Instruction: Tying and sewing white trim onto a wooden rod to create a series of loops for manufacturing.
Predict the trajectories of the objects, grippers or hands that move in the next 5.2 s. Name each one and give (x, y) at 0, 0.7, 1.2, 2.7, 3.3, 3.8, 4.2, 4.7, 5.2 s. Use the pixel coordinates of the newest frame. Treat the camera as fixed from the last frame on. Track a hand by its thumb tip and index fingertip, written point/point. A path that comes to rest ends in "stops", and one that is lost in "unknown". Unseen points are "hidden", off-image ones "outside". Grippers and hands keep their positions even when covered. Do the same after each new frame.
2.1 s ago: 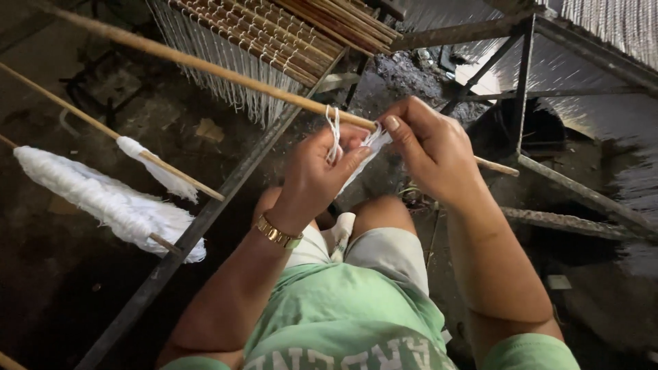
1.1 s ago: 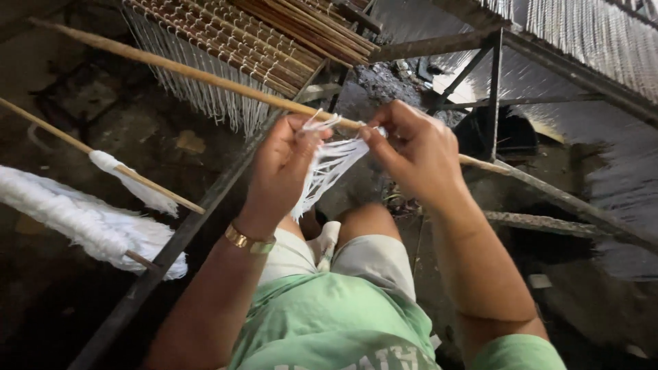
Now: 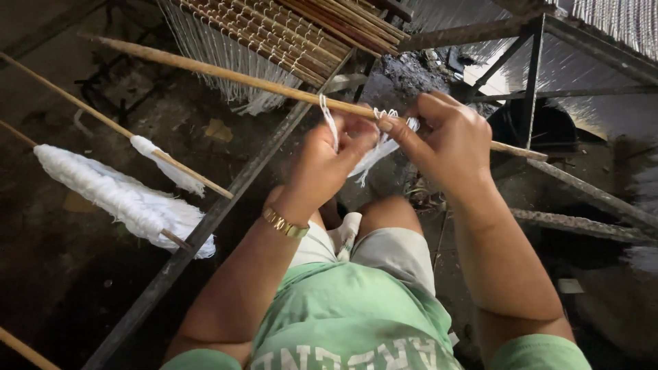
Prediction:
darker wooden rod: (314, 99) (317, 94) (359, 97) (384, 86) (416, 19) outside (443, 30) (438, 28) (364, 47)
thin bundle of white strings: (375, 152) (385, 148) (370, 149) (382, 144) (419, 115) (483, 86) (448, 124) (453, 116) (396, 153)
left hand: (367, 133)/(361, 118) (387, 138)/(381, 133) (319, 109)/(325, 102) (253, 78)/(267, 75) (238, 92)/(267, 121) (323, 71)/(323, 46) (355, 47)/outside (297, 16)/outside (362, 55)/(371, 53)
right hand: (385, 123)/(410, 126) (390, 117)/(408, 114) (419, 116)/(418, 109) (436, 99)/(441, 100) (496, 36)/(511, 43) outside/(562, 2) (513, 52)/(528, 47) (500, 51)/(506, 47) (467, 81)/(456, 81)

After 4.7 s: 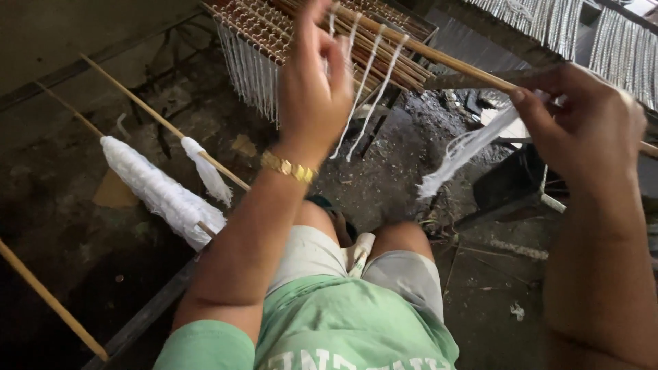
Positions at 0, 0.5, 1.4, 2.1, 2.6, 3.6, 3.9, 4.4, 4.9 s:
darker wooden rod: (463, 68) (399, 78) (364, 71) (336, 79) (336, 70) (326, 56) (337, 64) (398, 36) (457, 27)
thin bundle of white strings: (471, 144) (418, 170) (417, 167) (415, 163) (405, 166) (414, 165) (408, 165) (456, 151) (487, 138)
left hand: (347, 49)/(337, 16) (397, 84)/(404, 83) (416, 129)/(413, 120) (421, 133)/(425, 133) (389, 118)/(398, 121) (356, 92)/(367, 114) (291, 72)/(310, 76) (290, 88)/(307, 119) (424, 100)/(440, 105)
right hand: (516, 92)/(521, 89) (486, 112)/(476, 113) (455, 125)/(463, 130) (447, 124)/(447, 131) (452, 131)/(447, 125) (442, 124)/(442, 128) (447, 125)/(446, 130) (515, 88)/(519, 92) (560, 64)/(559, 59)

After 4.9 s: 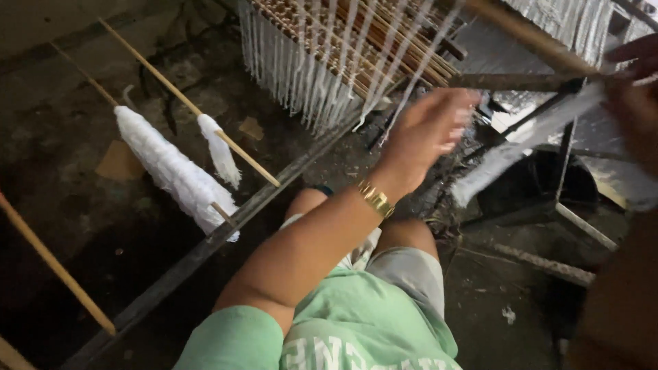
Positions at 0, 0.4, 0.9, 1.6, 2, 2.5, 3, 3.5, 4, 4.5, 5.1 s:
darker wooden rod: (504, 23) (419, 35) (383, 29) (353, 26) (352, 20) (342, 27) (350, 34) (338, 10) (347, 26) (356, 19) (371, 9)
thin bundle of white strings: (519, 142) (475, 160) (451, 166) (443, 166) (443, 155) (445, 167) (453, 168) (450, 159) (447, 144) (548, 128) (469, 132)
left hand: (467, 97)/(480, 103) (493, 94)/(503, 85) (466, 124)/(468, 116) (433, 100)/(445, 106) (446, 110)/(450, 117) (461, 131)/(462, 135) (434, 105)/(432, 106) (393, 75)/(396, 94) (359, 57)/(372, 45) (388, 153)/(387, 160) (455, 96)/(466, 97)
right hand: (610, 71)/(609, 66) (566, 104)/(541, 106) (518, 123)/(517, 124) (498, 124)/(496, 126) (498, 119)/(495, 117) (514, 132)/(494, 120) (500, 124)/(509, 130) (484, 122)/(478, 102) (495, 117)/(491, 111) outside/(650, 21) (527, 108)/(520, 104)

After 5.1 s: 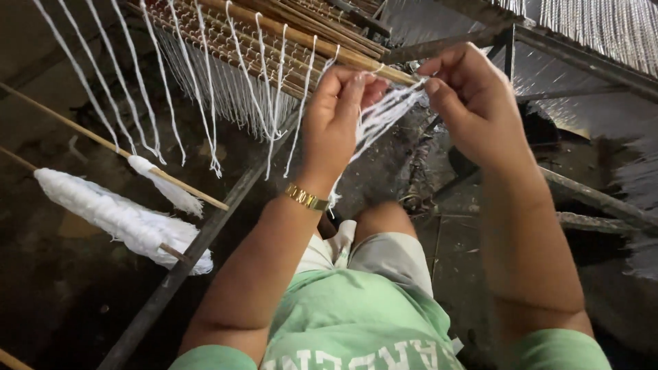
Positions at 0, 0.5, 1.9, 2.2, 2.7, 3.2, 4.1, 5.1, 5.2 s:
darker wooden rod: (247, 15) (227, 28) (202, 40) (157, 30) (160, 40) (170, 30) (164, 43) hidden hidden
thin bundle of white strings: (382, 116) (382, 135) (404, 139) (490, 191) (369, 265) (386, 260) stops
left hand: (360, 83)/(371, 81) (364, 95)/(380, 97) (306, 77)/(316, 72) (251, 61)/(260, 71) (258, 74)/(267, 72) (341, 102)/(348, 90) (331, 106)/(338, 116) (277, 173)/(289, 192) (286, 189)/(298, 202)
right hand: (430, 80)/(424, 76) (425, 96)/(407, 80) (467, 126)/(462, 113) (553, 200)/(545, 193) (354, 253)/(360, 252) (368, 108)/(357, 93) (363, 100)/(367, 95) outside outside

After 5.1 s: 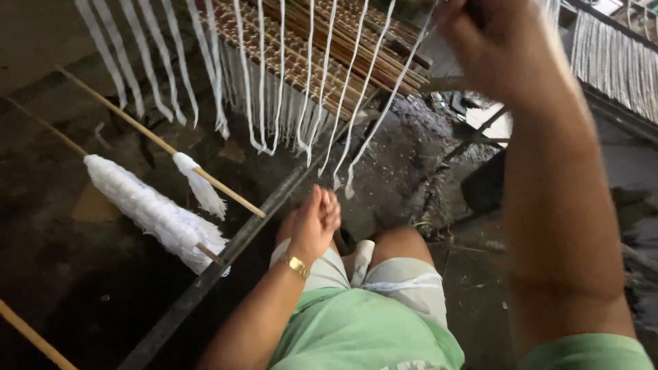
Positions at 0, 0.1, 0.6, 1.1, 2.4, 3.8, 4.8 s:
darker wooden rod: hidden hidden hidden (253, 69) (285, 82) stops
thin bundle of white strings: (403, 285) (403, 285) (403, 285) (403, 285) (392, 273) (428, 215) (223, 238)
pale wooden rod: (160, 142) (160, 142) (160, 142) (160, 142) (160, 142) (160, 142) (165, 103)
thick bundle of white strings: (200, 186) (200, 186) (200, 186) (200, 186) (200, 186) (200, 186) (197, 156)
left hand: (316, 186)/(324, 206) (317, 201)/(327, 216) (329, 236)/(332, 245) (327, 235)/(330, 245) (373, 276)/(367, 258) (404, 217)/(406, 214) (190, 190)/(179, 192)
right hand: (454, 15)/(447, 24) (445, 1)/(439, 8) (367, 13)/(357, 10) (326, 118)/(321, 102) (406, 277)/(399, 258) (462, 221)/(459, 218) (251, 177)/(229, 155)

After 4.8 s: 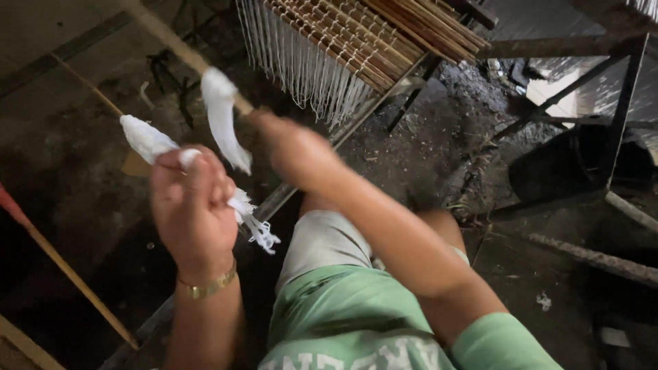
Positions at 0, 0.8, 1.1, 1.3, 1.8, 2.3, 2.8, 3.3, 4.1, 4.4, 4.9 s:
thin bundle of white strings: (242, 206) (282, 148) (290, 143) (291, 150) (385, 194) hidden hidden hidden hidden hidden hidden
pale wooden rod: (190, 59) (398, 165) (403, 164) (405, 171) (327, 110) (460, 167) (460, 130) (408, 129) (418, 126) (419, 133) (407, 127)
thick bundle of white strings: (223, 118) (466, 265) (456, 225) (457, 224) (458, 228) (464, 207) (444, 169) (445, 211) (445, 201) (442, 193) (444, 199)
left hand: (205, 154)/(195, 156) (265, 99)/(261, 94) (277, 101)/(271, 93) (280, 101)/(274, 93) (467, 216)/(466, 215) (464, 166)/(475, 161) (437, 150)/(436, 139) (464, 179)/(468, 172) (456, 176)/(454, 171) (433, 159)/(442, 165) (439, 163)/(437, 159)
right hand: (275, 144)/(253, 118) (523, 248)/(529, 241) (532, 250)/(535, 246) (526, 253)/(529, 244) (504, 228)/(510, 220) (466, 183)/(468, 156) (507, 152)/(507, 145) (494, 168)/(494, 156) (506, 154)/(491, 152) (476, 173)/(494, 165) (483, 164)/(486, 157)

